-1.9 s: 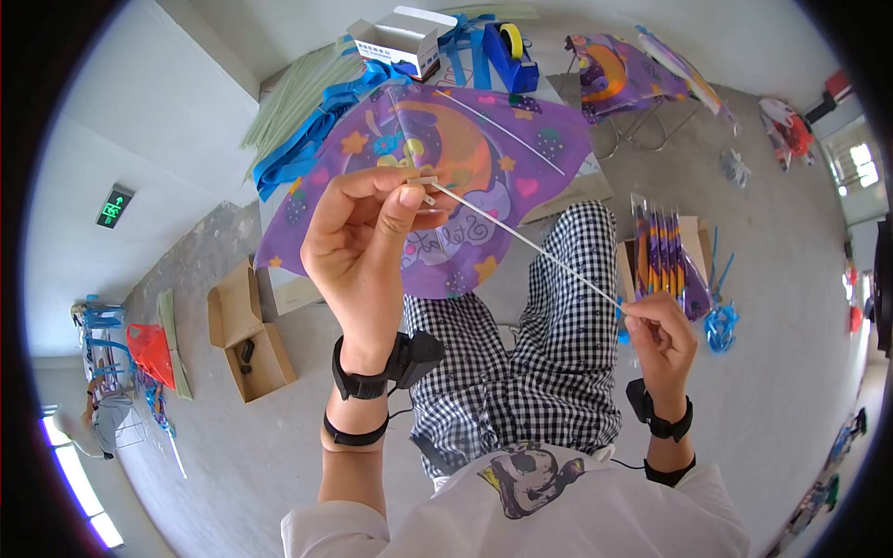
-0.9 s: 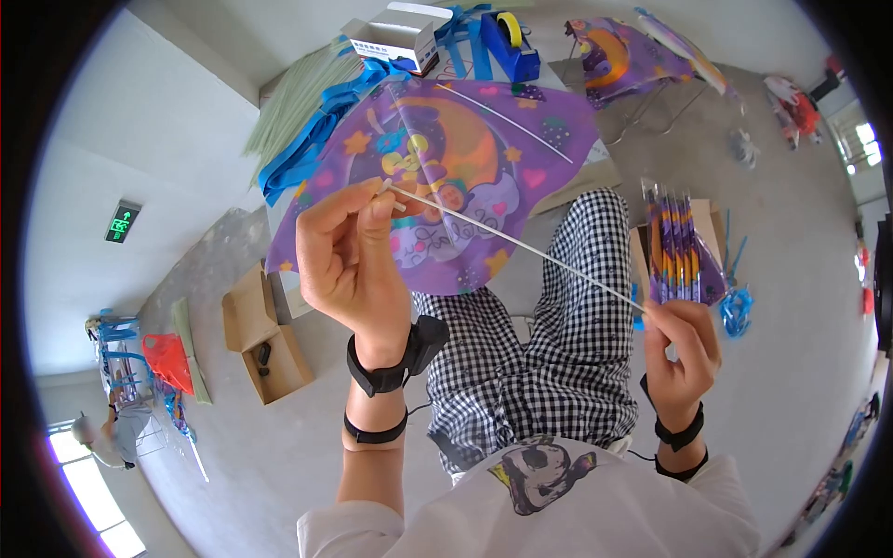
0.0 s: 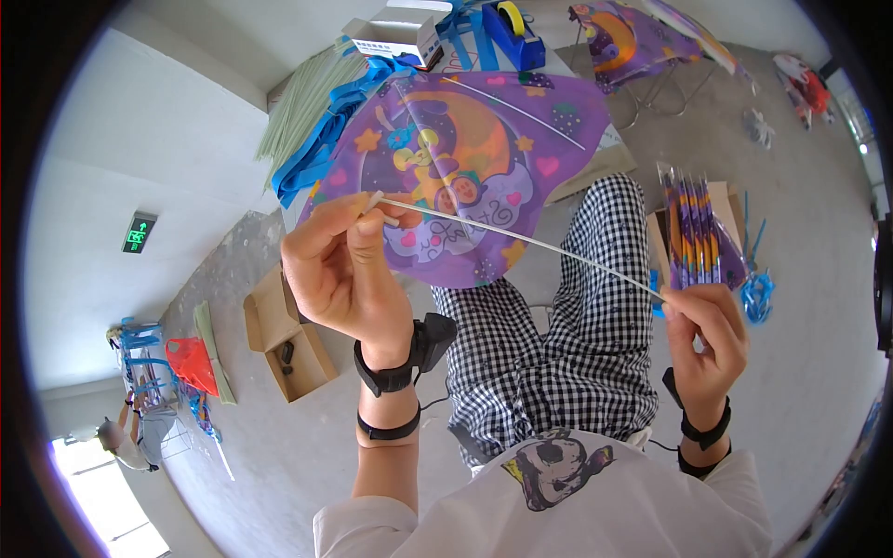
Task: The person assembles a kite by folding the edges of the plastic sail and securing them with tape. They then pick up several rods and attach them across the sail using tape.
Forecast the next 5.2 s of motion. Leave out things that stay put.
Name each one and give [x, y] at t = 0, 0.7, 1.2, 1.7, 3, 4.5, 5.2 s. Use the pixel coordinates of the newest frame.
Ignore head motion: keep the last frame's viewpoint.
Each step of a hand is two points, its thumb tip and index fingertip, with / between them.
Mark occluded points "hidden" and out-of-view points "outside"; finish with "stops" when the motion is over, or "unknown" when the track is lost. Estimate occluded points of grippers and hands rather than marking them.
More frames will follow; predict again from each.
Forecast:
thin white kite rod: [527, 240] [530, 249] [485, 207] [477, 134] [522, 87] [527, 90] [542, 91]
small white plastic connector: [374, 199] [381, 198] [509, 165] [573, 155] [532, 83] [537, 87] [540, 87]
left hand: [364, 212]/[350, 205] [376, 212]/[359, 204] [480, 211]/[469, 206] [558, 176]/[559, 164] [497, 84]/[498, 89] [494, 110]/[490, 85] [498, 110]/[492, 85]
right hand: [669, 307]/[668, 292] [673, 314]/[673, 300] [620, 278]/[619, 269] [577, 164]/[577, 157] [538, 91]/[537, 85] [533, 95]/[540, 91] [538, 96]/[544, 90]

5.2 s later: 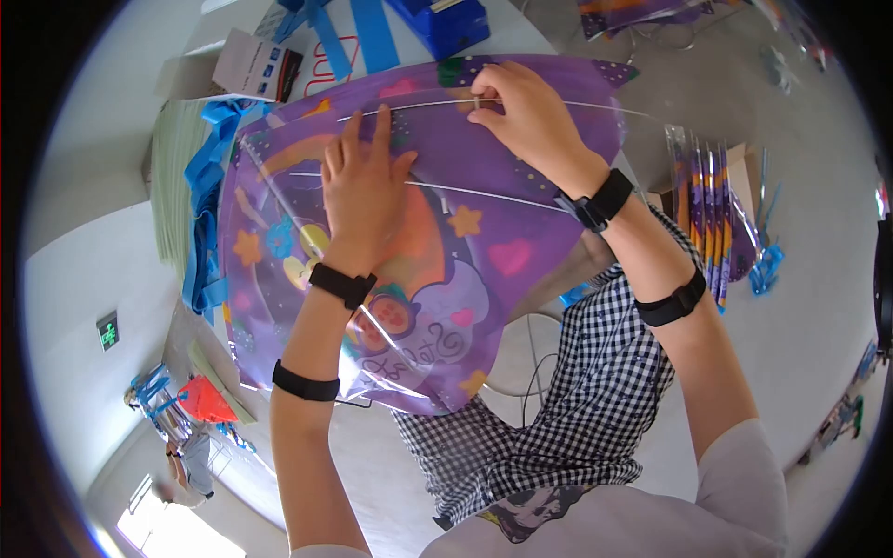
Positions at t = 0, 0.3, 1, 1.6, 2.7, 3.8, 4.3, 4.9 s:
thin white kite rod: [483, 99] [487, 99] [494, 99] [485, 117] [487, 127] [472, 127] [473, 128] [487, 127]
small white plastic connector: [477, 103] [479, 104] [489, 102] [477, 127] [477, 127] [475, 129] [476, 130] hidden
left hand: [406, 154]/[386, 109] [406, 153]/[386, 108] [407, 154]/[388, 107] [392, 173]/[375, 126] [395, 180]/[382, 130] [395, 181]/[381, 131] [395, 181]/[381, 130] [399, 180]/[388, 127]
right hand: [477, 111]/[487, 98] [480, 113]/[489, 99] [486, 111]/[493, 93] [494, 141]/[494, 117] [517, 129]/[511, 120] [482, 133]/[488, 124] stops

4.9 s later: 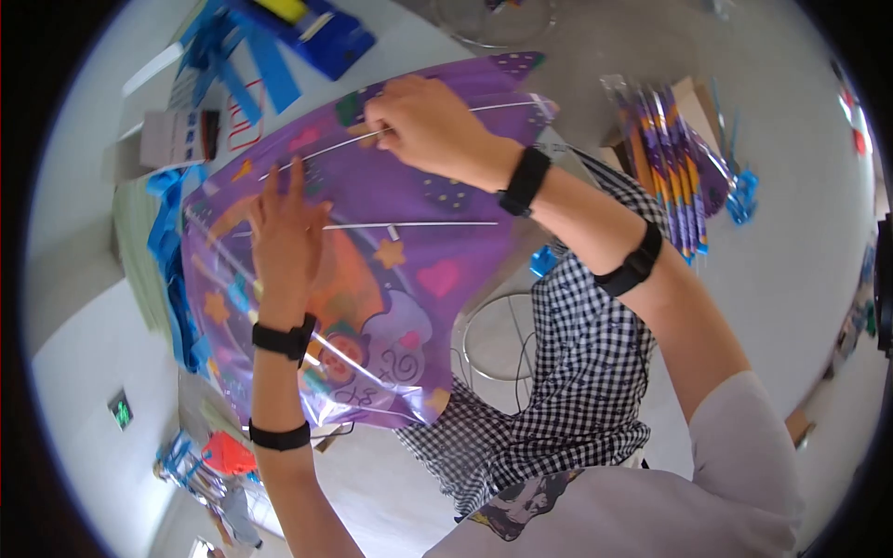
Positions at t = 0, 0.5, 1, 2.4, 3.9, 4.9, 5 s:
thin white kite rod: [382, 131] [383, 131] [386, 131] [373, 148] [381, 139] [386, 130] [386, 130]
left hand: [323, 205]/[299, 159] [324, 205]/[300, 159] [322, 214]/[280, 171] [207, 254]/[188, 225] [251, 207]/[258, 183] [329, 32]/[343, 45] [335, 34]/[342, 49]
right hand: [385, 136]/[386, 129] [386, 140]/[379, 125] [387, 121]/[375, 95] [396, 216]/[386, 203] [464, 190]/[474, 201] [582, 312]/[589, 313] [579, 310]/[586, 312]

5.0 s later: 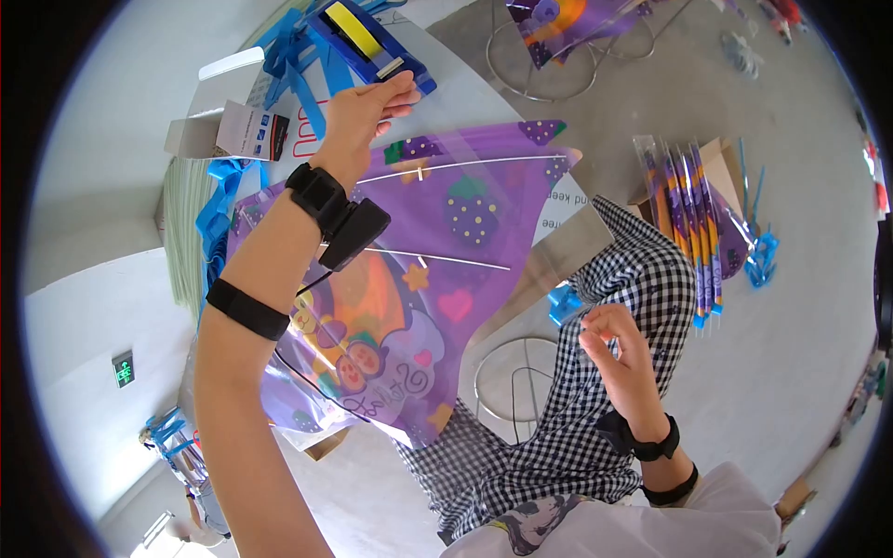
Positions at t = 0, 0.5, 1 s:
left hand: [408, 76]/[411, 89] [260, 137]/[273, 118] [238, 209]/[243, 191]
right hand: [583, 337]/[590, 341] [593, 304]/[596, 298] [543, 196]/[543, 186]

